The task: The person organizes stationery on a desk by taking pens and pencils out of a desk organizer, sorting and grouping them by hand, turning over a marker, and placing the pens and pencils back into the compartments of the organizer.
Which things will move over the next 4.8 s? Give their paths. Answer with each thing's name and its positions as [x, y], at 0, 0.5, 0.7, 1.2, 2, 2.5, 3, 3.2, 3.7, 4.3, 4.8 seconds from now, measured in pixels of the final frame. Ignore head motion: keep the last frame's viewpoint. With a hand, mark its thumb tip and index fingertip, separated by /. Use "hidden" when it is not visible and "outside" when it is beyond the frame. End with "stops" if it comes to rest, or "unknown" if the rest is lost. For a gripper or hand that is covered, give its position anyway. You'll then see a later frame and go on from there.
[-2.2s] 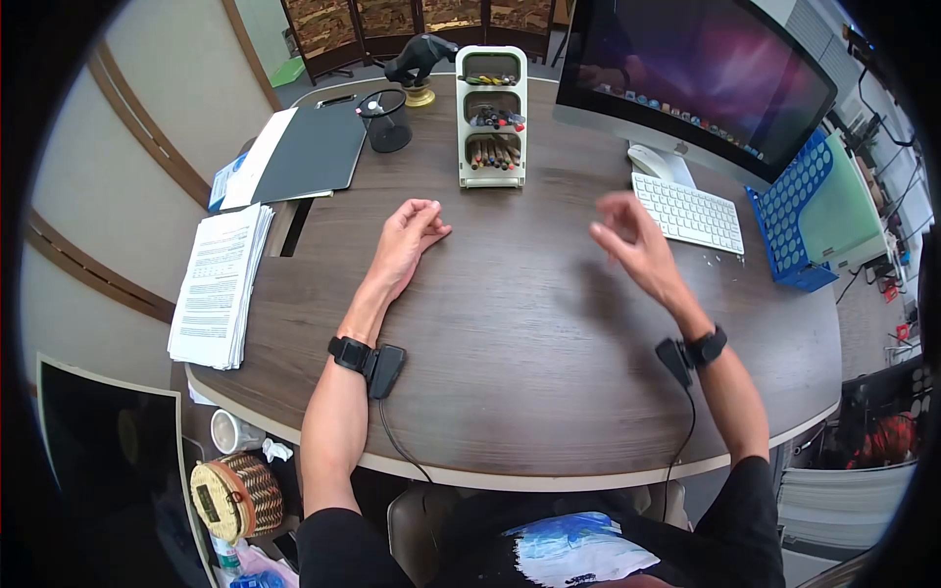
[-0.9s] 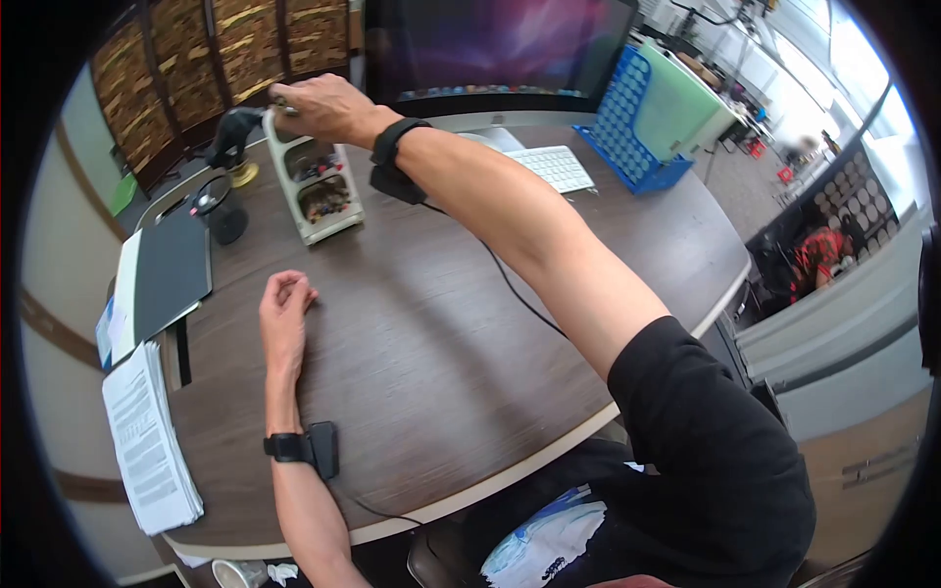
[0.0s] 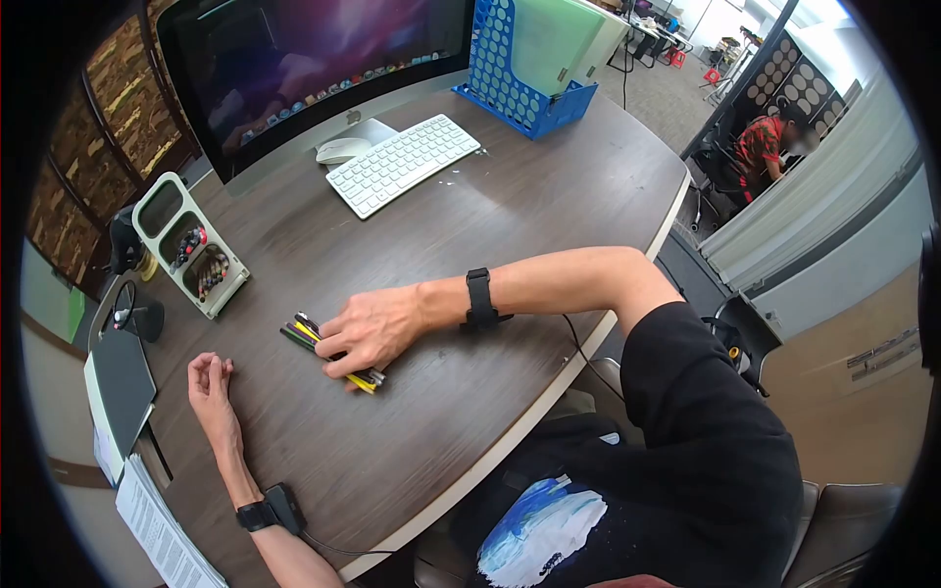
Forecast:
black pencil: hidden [309, 362] [309, 371] [300, 424] stops
bunch of plastic gel pens: [190, 244] [190, 244] [190, 244] [190, 244] [179, 250] [172, 255] [164, 263] [211, 281] [313, 331] [327, 343] [327, 343]
right hand: [355, 369]/[338, 364] [358, 368]/[337, 379] [358, 370]/[323, 387] [187, 303]/[168, 262] [172, 274]/[168, 256] [165, 283]/[153, 269] [147, 259]/[143, 254] [197, 274]/[192, 272] [342, 355]/[316, 357] [316, 351]/[285, 317] [220, 296]/[204, 273]

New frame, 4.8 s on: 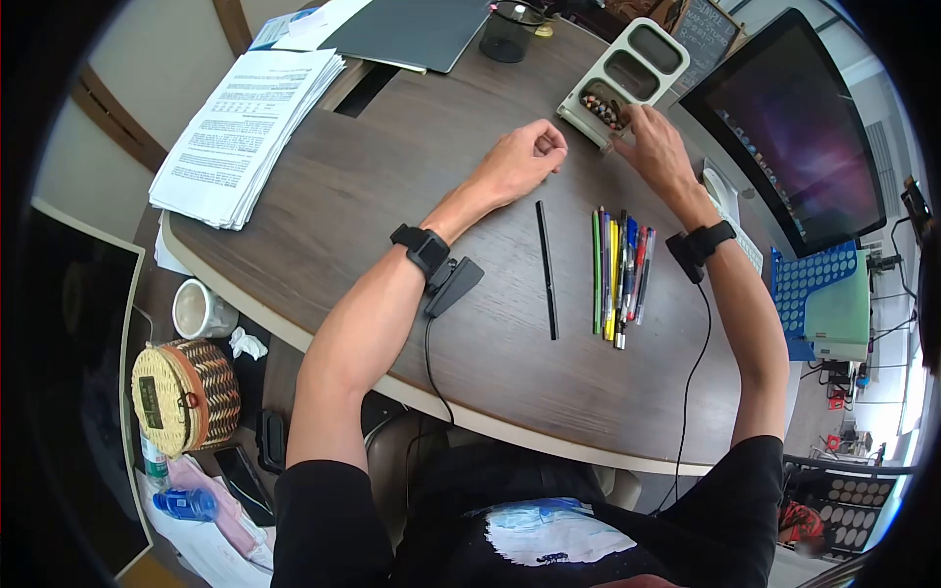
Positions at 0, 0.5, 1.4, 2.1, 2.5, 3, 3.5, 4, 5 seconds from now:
white three-compartment desk organizer: [623, 82] [623, 82] [623, 82] [623, 82] [623, 82] [623, 82] [623, 82] [637, 98] [690, 137]
black pencil: [547, 270] [547, 270] [547, 270] [547, 270] [547, 270] [547, 270] [547, 270] [547, 270] [582, 283]
bunch of brown paper pens: [604, 109] [604, 110] [598, 102] [601, 115] [613, 116] [672, 249] [672, 287] [682, 300] [682, 300]
left hand: [563, 153]/[558, 152] [563, 153]/[558, 153] [561, 151]/[557, 151] [566, 152]/[560, 152] [571, 168]/[573, 152] [572, 167]/[571, 164] [579, 190]/[575, 182] [615, 180]/[590, 129] [625, 269]/[597, 234]
right hand: [612, 138]/[627, 115] [606, 138]/[616, 115] [588, 105]/[578, 89] [596, 114]/[581, 99] [611, 130]/[605, 115] [669, 260]/[679, 259] [653, 322]/[664, 302] [699, 288]/[694, 282] [684, 310]/[677, 294]

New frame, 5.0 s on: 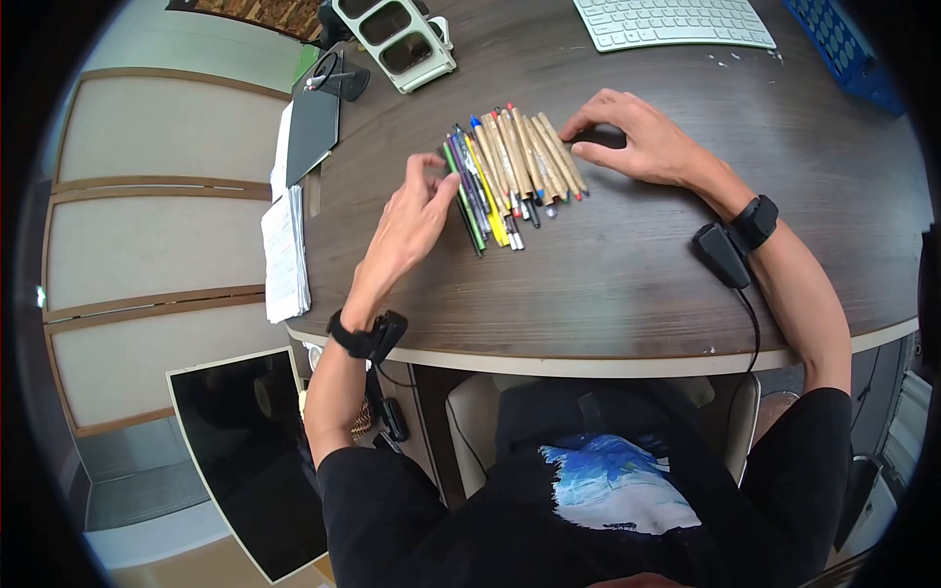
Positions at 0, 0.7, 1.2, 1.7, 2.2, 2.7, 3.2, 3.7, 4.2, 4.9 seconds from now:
mixed bundle of pens and pencils: [510, 173] [520, 165] [514, 176] [503, 166] [505, 173] [499, 167] [493, 144] [508, 169] [511, 173] [496, 164]
left hand: [457, 180]/[434, 168] [538, 205]/[507, 114] [522, 228]/[509, 124] [507, 206]/[485, 148] [505, 209]/[483, 164] [500, 199]/[484, 158] [508, 164]/[482, 127] [539, 194]/[501, 138] [532, 219]/[495, 127] [516, 200]/[481, 149]
right hand: [578, 150]/[573, 136] [587, 116]/[596, 138] stops

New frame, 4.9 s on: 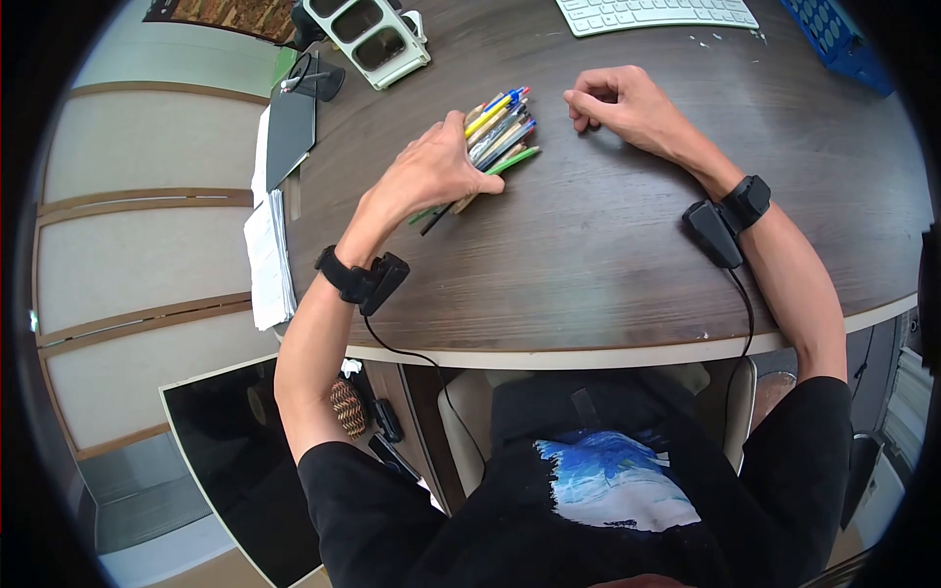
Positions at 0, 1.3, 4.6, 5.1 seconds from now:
mixed bundle of pens and pencils: [476, 153] [509, 147] [524, 163] [524, 163]
left hand: [498, 188]/[460, 138] [539, 192]/[494, 93] unknown

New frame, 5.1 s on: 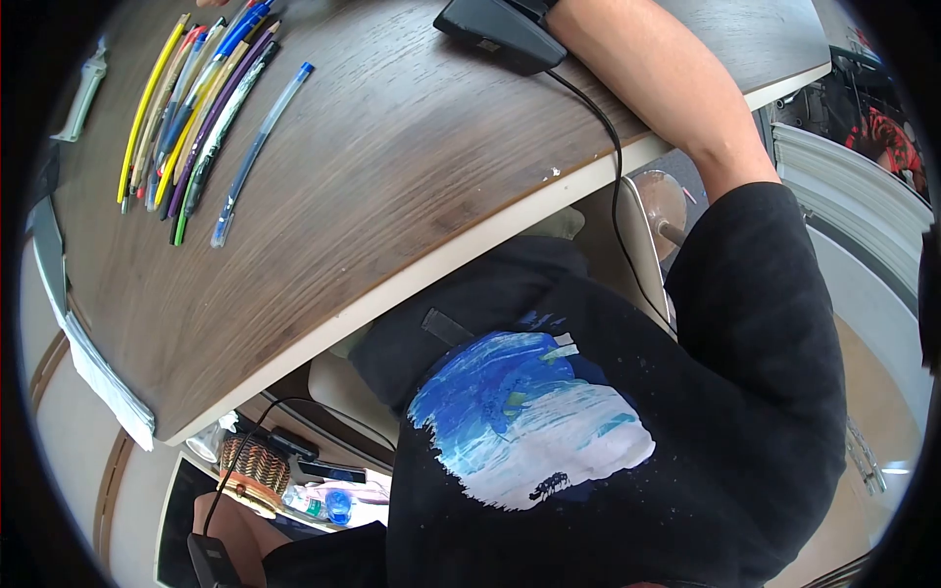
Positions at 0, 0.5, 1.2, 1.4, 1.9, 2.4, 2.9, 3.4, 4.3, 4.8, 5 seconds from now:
mixed bundle of pens and pencils: [197, 113] [197, 113] [197, 113] [195, 110] [175, 130] [148, 115] [157, 157] [171, 182] stops
yellow pencil: [150, 104] [150, 104] [150, 104] [150, 104] [150, 104] [103, 131] [88, 153] [94, 155] hidden hidden hidden
pair of black and silver pencils: hidden hidden [147, 110] [147, 110] [147, 110] [107, 143] [79, 186] [46, 257] stops
right hand: [205, 2]/outside outside [227, 43]/[225, 11] [226, 37]/[231, 8] [194, 106]/[153, 28] [168, 168]/[89, 131] [149, 245]/[98, 136] [116, 150]/[132, 102] [171, 3]/outside [147, 125]/[149, 106] [137, 137]/[126, 127]

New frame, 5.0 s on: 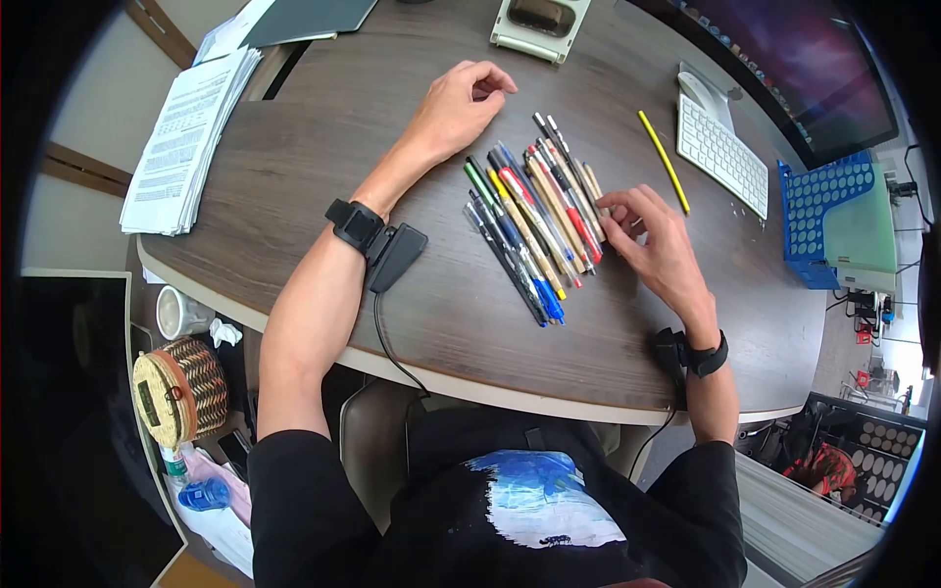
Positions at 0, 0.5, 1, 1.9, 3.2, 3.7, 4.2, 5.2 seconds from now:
pair of black and silver pencils: [566, 165] [566, 165] [566, 165] [579, 157] [668, 160] stops
pair of brown paper pens: [594, 201] [598, 192] [610, 184] [622, 184] [628, 165] [540, 82] stops
pair of brown paper pens: hidden hidden hidden [574, 186] [574, 186] [574, 186] [582, 173] [544, 101]
left hand: [500, 95]/[508, 92] [500, 92]/[509, 88] [499, 95]/[508, 90] [501, 94]/[508, 89] [496, 82]/[503, 69] [494, 88]/[501, 77] stops
right hand: [607, 225]/[606, 207] [604, 206]/[608, 195] [596, 204]/[607, 191] [607, 194]/[623, 192] [638, 196]/[648, 182] [592, 153]/[596, 149] [603, 188]/[608, 187] [580, 188]/[587, 183]

